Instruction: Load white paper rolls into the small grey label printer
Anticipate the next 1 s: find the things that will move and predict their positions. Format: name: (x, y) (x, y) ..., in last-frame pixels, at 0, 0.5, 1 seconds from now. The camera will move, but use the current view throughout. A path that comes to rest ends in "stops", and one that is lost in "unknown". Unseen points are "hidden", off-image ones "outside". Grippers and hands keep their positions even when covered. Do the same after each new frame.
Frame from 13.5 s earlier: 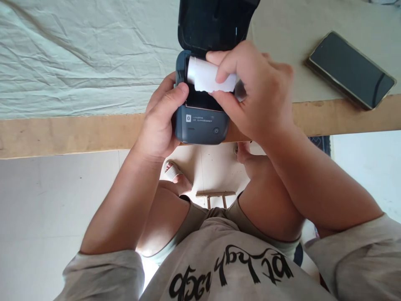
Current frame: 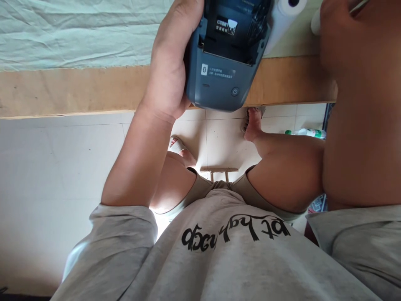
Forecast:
small grey label printer: (224, 52) (225, 51) (227, 42)

